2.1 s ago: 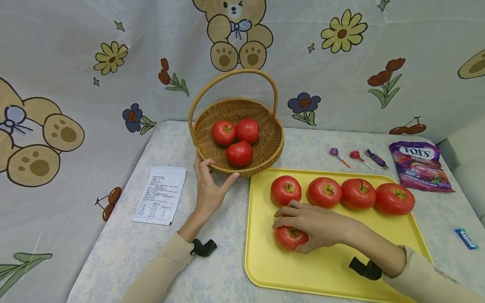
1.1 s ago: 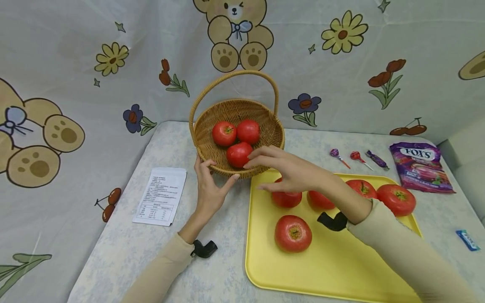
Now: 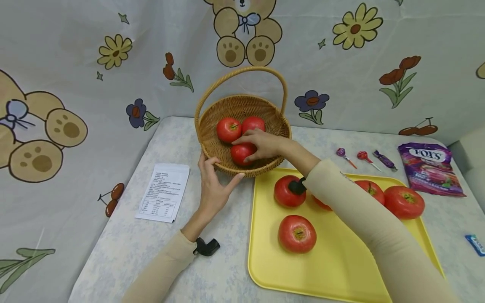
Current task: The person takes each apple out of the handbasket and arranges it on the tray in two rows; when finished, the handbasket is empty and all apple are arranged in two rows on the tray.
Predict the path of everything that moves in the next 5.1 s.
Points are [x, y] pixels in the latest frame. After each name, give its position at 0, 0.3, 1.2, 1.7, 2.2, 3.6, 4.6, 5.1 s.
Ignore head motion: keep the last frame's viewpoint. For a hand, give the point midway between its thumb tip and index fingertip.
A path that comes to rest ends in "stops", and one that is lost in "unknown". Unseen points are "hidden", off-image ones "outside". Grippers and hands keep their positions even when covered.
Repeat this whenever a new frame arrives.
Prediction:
red apple: [243, 153] [246, 156] [246, 151] [267, 145] [295, 152] [344, 225] [341, 232] [340, 232]
right hand: [242, 153] [245, 159] [245, 153] [267, 149] [298, 162] [349, 239] [339, 244] [338, 244]

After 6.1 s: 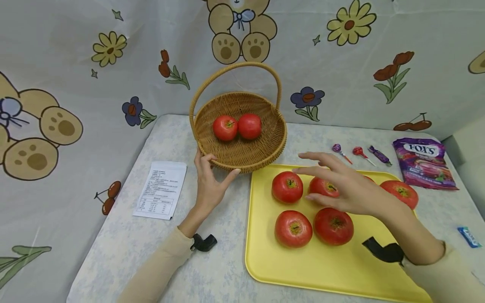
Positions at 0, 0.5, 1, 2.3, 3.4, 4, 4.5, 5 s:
red apple: [249, 126] [249, 126] [248, 125] [249, 133] [263, 129] [291, 137] [321, 161] [342, 186]
right hand: [306, 187] [264, 146] [246, 126] [247, 135] [264, 130] [297, 143] [330, 168] [353, 193]

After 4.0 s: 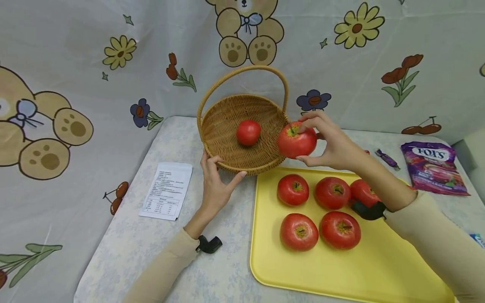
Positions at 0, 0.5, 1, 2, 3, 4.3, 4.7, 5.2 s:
red apple: [297, 140] [328, 164] [349, 189] [385, 218] [382, 229] stops
right hand: [304, 146] [337, 171] [360, 197] [397, 227] [390, 240] [362, 199] [327, 162] [282, 150]

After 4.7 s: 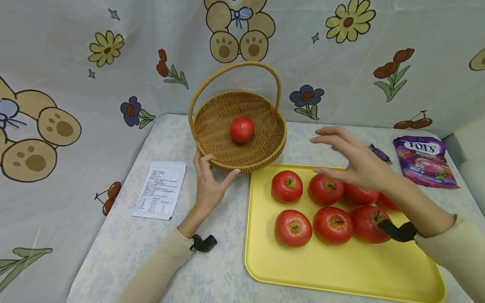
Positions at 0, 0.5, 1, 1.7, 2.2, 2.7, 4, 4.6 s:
right hand: [319, 159] [275, 147] [259, 132] [244, 125] [240, 136] [238, 137] [241, 139] [244, 132]

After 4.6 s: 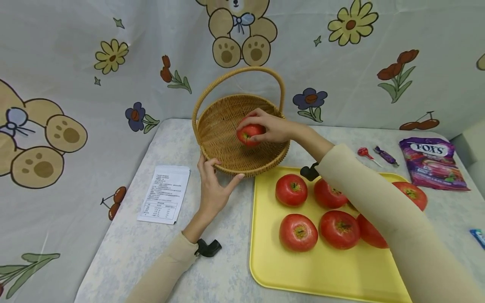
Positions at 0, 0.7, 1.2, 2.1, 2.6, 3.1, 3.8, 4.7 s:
red apple: [250, 132] [271, 125] [319, 134] [405, 190] [440, 229] [430, 238] [427, 236] [424, 237]
right hand: [247, 136] [271, 129] [321, 139] [413, 191] [448, 226] [436, 237] [433, 234] [432, 238]

